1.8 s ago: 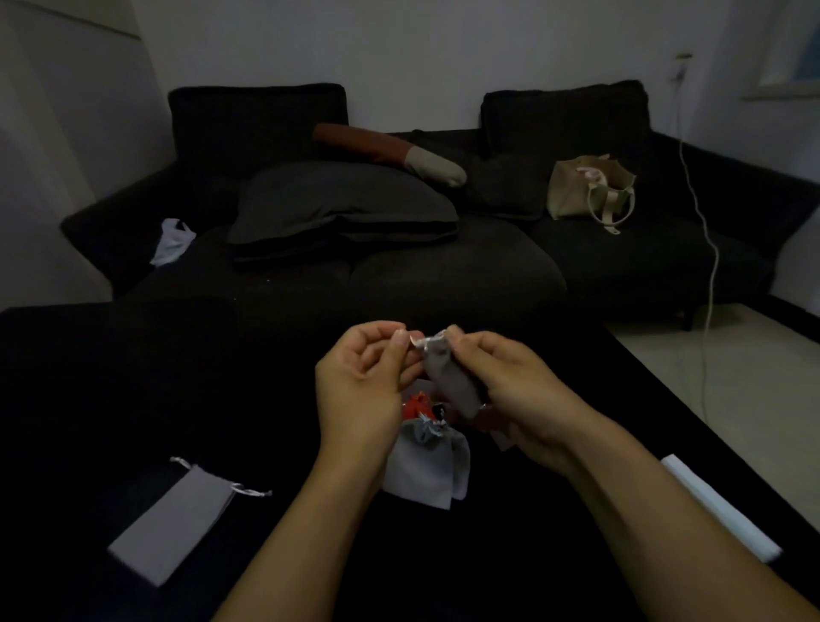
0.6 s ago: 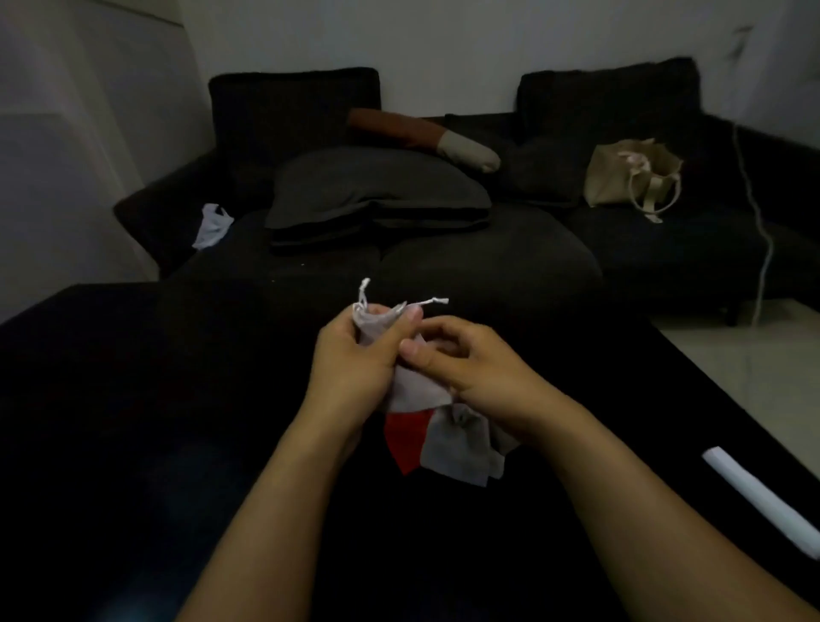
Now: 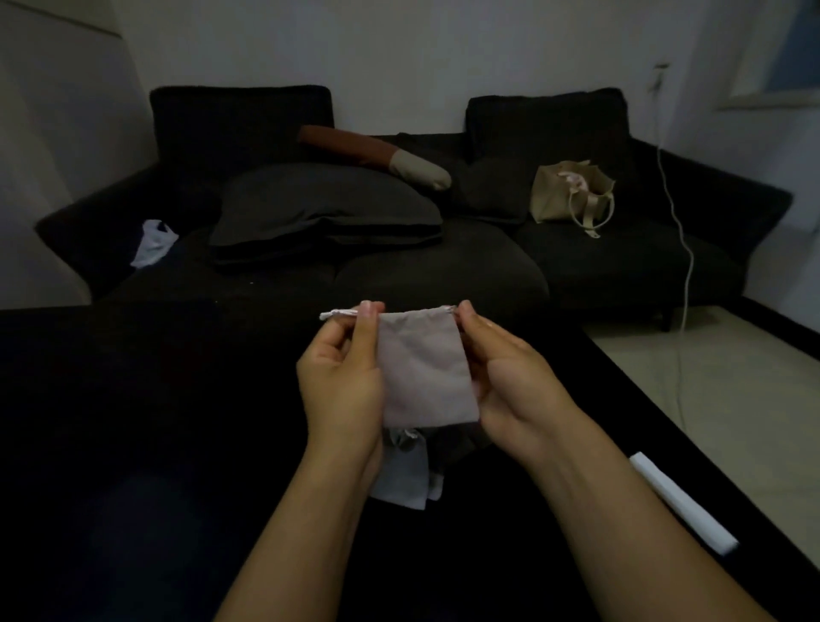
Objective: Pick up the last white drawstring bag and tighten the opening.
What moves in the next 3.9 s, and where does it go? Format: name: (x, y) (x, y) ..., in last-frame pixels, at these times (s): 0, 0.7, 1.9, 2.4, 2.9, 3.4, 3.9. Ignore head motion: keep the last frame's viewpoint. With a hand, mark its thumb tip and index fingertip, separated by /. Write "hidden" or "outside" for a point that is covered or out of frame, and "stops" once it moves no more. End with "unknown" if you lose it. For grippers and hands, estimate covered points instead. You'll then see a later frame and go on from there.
off-white drawstring pouch: (424, 368) (424, 353) (432, 355) (420, 357) (452, 406) (475, 443) (464, 472)
left hand: (372, 303)/(389, 305) (345, 308)/(372, 303) (321, 299)/(352, 324) (348, 288)/(376, 319) (392, 311)/(422, 324) (434, 335)/(438, 375) (453, 358)/(465, 377)
right hand: (455, 307)/(428, 315) (467, 288)/(447, 293) (505, 283)/(486, 302) (490, 274)/(476, 299) (454, 299)/(435, 317) (432, 319)/(418, 321) (438, 331)/(424, 340)

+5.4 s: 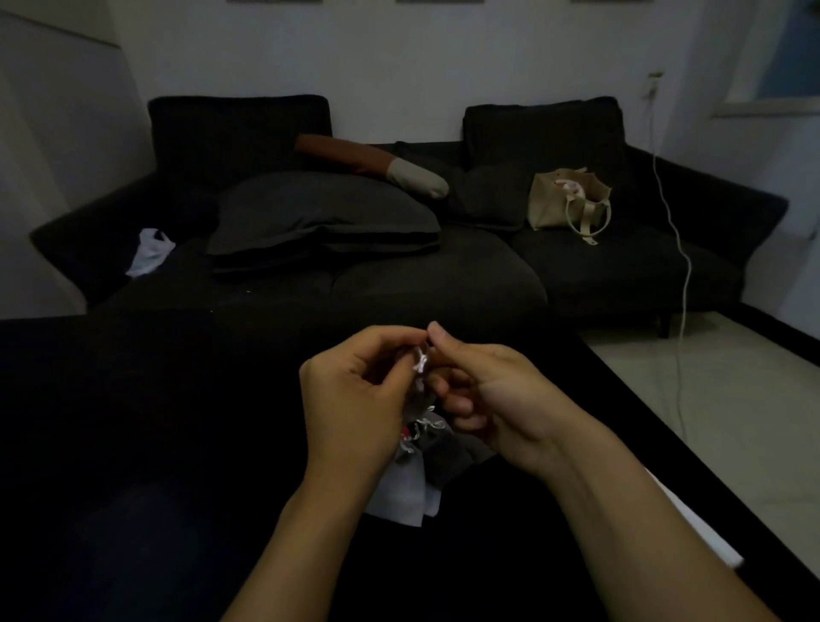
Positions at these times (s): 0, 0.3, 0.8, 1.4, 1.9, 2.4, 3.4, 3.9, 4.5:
off-white drawstring pouch: (418, 400) (422, 395) (418, 410) (413, 390) (409, 417) (438, 442) (414, 437) (401, 436) (425, 466)
left hand: (416, 348)/(430, 334) (424, 348)/(433, 334) (358, 324)/(387, 328) (347, 315)/(358, 340) (393, 352)/(395, 355) (417, 392)/(417, 408) (409, 371)/(424, 374) (396, 376)/(411, 369) (397, 393)/(414, 398)
right hand: (425, 328)/(415, 363) (428, 333)/(426, 348) (452, 322)/(447, 355) (461, 309)/(468, 344) (414, 403)/(450, 413) (426, 372)/(465, 400) (420, 373)/(439, 402) (408, 376)/(418, 397) (403, 391)/(397, 385)

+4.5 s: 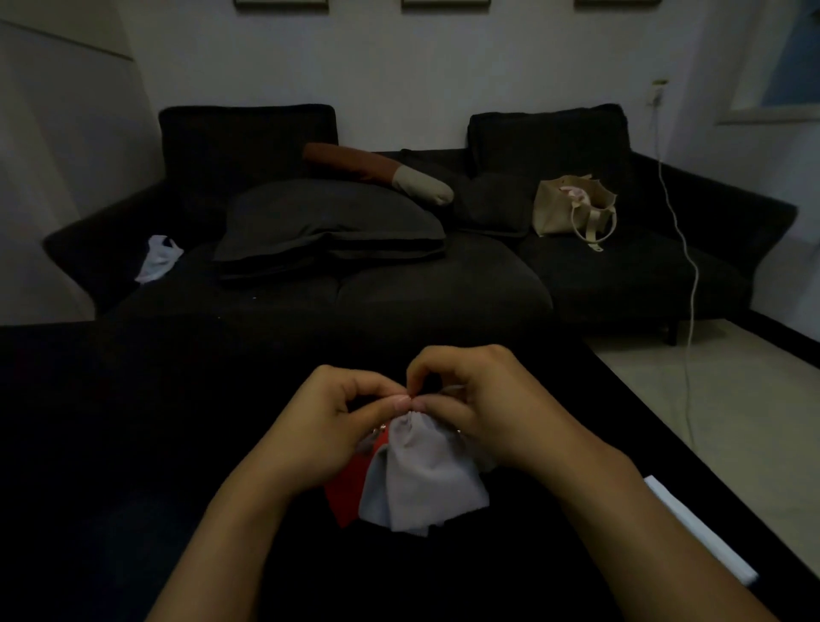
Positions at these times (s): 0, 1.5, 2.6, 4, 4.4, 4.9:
off-white drawstring pouch: (432, 476) (414, 485) (429, 437) (427, 449) (418, 434) (413, 403)
left hand: (404, 401)/(421, 407) (418, 412)/(435, 375) (415, 361)/(427, 352) (418, 380)/(433, 355) (414, 362)/(426, 358) (395, 349)/(403, 347)
right hand: (409, 400)/(404, 393) (406, 395)/(400, 396) (430, 369)/(422, 374) (430, 357)/(412, 388) (430, 347)/(427, 373) (452, 339)/(450, 371)

